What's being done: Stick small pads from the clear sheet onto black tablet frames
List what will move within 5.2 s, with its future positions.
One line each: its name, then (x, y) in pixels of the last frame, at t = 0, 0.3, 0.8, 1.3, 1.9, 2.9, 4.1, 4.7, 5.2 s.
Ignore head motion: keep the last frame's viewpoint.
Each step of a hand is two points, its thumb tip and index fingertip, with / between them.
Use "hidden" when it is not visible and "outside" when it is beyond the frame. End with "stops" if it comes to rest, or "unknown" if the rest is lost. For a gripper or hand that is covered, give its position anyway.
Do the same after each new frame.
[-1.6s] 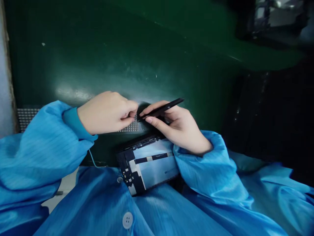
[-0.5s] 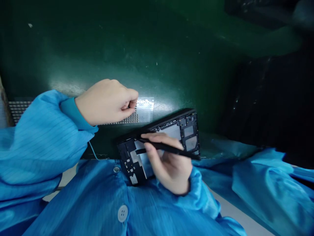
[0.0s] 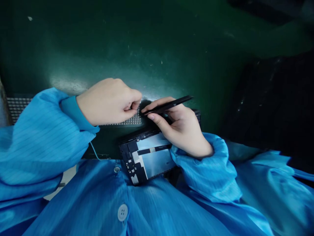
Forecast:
black tweezers: (168, 106) (198, 120) (180, 153) (169, 107) (229, 136) (167, 109) (195, 121) (177, 110) (230, 169)
left hand: (130, 108)/(128, 112) (130, 108)/(128, 112) (130, 106)/(127, 112) (130, 107)/(129, 111) (135, 107)/(127, 111) (131, 107)/(127, 111) (132, 106)/(127, 111) (131, 104)/(128, 109) (143, 152)/(135, 132)
right hand: (146, 113)/(144, 110) (164, 122)/(165, 118) (155, 145)/(157, 142) (146, 116)/(144, 112) (200, 127)/(205, 125) (146, 119)/(144, 114) (163, 126)/(162, 120) (153, 123)/(151, 120) (209, 161)/(209, 161)

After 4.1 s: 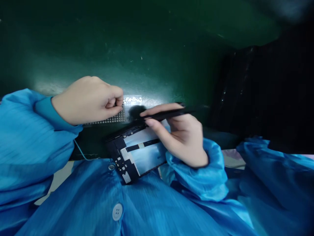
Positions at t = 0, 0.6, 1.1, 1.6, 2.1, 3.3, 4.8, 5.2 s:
black tweezers: (172, 113) (154, 104) (214, 158) (212, 162) (209, 173) hidden (143, 81) (150, 139)
black tablet frame: (148, 142) (148, 142) (153, 143) (159, 144) (176, 157) hidden hidden hidden
left hand: (116, 105)/(113, 110) (115, 102)/(113, 108) (132, 149)/(124, 130) (140, 149)/(124, 129) (149, 154)/(129, 144) unknown
right hand: (145, 121)/(143, 115) (133, 118)/(133, 116) (195, 152)/(196, 152) (188, 155)/(193, 154) (193, 162)/(202, 160) outside (126, 95)/(129, 92) (133, 141)/(131, 136)

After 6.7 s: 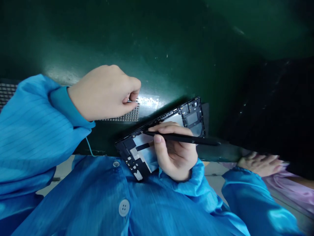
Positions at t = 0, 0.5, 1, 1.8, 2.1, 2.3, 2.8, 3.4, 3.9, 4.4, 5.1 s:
black tweezers: (182, 138) (174, 91) (174, 87) (237, 105) (168, 88) (170, 86) (235, 113) (194, 99) (168, 94) (247, 156) (234, 159)
black tablet frame: (160, 138) (160, 138) (160, 138) (160, 138) (160, 138) (160, 138) (160, 138) (160, 138) (160, 138) (179, 141) (200, 146)
left hand: (128, 101)/(126, 103) (129, 100)/(128, 103) (131, 99)/(129, 103) (134, 101)/(127, 102) (134, 99)/(127, 104) (131, 100)/(127, 103) (132, 100)/(126, 102) (131, 103)/(127, 102) (130, 102)/(129, 103) (149, 143)/(141, 117) (167, 155)/(148, 123)
right hand: (153, 137)/(157, 132) (151, 105)/(149, 100) (149, 101)/(149, 98) (186, 111)/(190, 105) (144, 102)/(141, 97) (147, 101)/(144, 97) (203, 110)/(202, 110) (162, 110)/(157, 104) (145, 105)/(141, 102) (221, 149)/(219, 147) (203, 149)/(209, 147)

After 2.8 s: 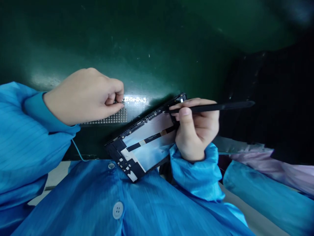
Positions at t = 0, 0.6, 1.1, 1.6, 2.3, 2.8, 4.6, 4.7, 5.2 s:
black tweezers: (211, 108) (171, 97) (149, 94) (231, 147) (221, 151) hidden outside hidden (153, 95)
black tablet frame: (148, 138) (148, 138) (148, 138) (160, 137) (177, 140) (216, 153) hidden hidden hidden
black tablet frame: hidden hidden hidden hidden hidden hidden (174, 159) (165, 157) (146, 140)
left hand: (118, 102)/(113, 105) (118, 105)/(114, 105) (117, 104)/(116, 106) (139, 143)/(130, 118) (156, 154)/(137, 123) (175, 153)/(147, 121) (155, 154)/(171, 123) (149, 142)/(159, 117) (117, 103)/(116, 105)
right hand: (183, 107)/(183, 107) (143, 110)/(140, 104) (128, 107)/(126, 104) (207, 143)/(205, 141) (192, 145)/(197, 142) (172, 172)/(187, 155) outside/(295, 171) unknown

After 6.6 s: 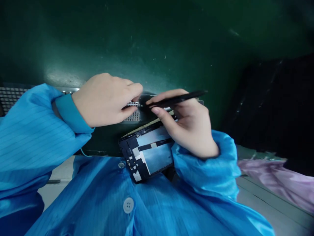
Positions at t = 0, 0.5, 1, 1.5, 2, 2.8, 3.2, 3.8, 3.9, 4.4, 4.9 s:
black tweezers: (174, 100) (169, 100) (185, 141) (171, 109) (212, 108) (169, 108) (165, 107) (229, 119) (229, 120) (168, 114) (232, 117)
left hand: (131, 106)/(130, 104) (132, 106)/(128, 105) (131, 106)/(129, 104) (131, 106)/(129, 104) (136, 105)/(126, 101) (142, 102)/(126, 100) (139, 104)/(126, 101) (145, 102)/(126, 101) (143, 103)/(126, 101) (134, 105)/(127, 102) (141, 105)/(126, 103)
right hand: (150, 113)/(150, 107) (148, 112)/(148, 109) (158, 138)/(163, 136) (149, 114)/(146, 110) (181, 111)/(179, 109) (149, 120)/(148, 115) (146, 117)/(144, 115) (199, 115)/(200, 114) (197, 117)/(199, 114) (145, 120)/(144, 117) (208, 121)/(200, 117)

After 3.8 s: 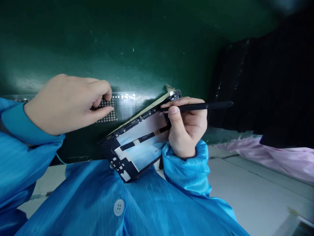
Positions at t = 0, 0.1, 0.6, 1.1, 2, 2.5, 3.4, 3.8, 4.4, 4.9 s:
black tweezers: (196, 107) (196, 108) (140, 110) (194, 105) (212, 150) (199, 161) hidden hidden hidden (130, 70)
black tablet frame: (145, 136) (145, 136) (145, 136) (145, 136) (151, 133) (166, 142) hidden hidden hidden hidden
black tablet frame: hidden hidden hidden hidden hidden outside outside outside (153, 162) (132, 145)
left hand: (115, 102)/(102, 103) (114, 103)/(102, 103) (109, 105)/(104, 103) (113, 105)/(104, 104) (143, 152)/(130, 114) (159, 145)/(132, 136) (249, 82)/(239, 41) outside (131, 146)/(137, 129) (103, 102)/(102, 105)
right hand: (171, 106)/(172, 105) (169, 109)/(170, 105) (120, 120)/(118, 117) (174, 112)/(168, 109) (189, 146)/(196, 145) (193, 158)/(201, 145) unknown

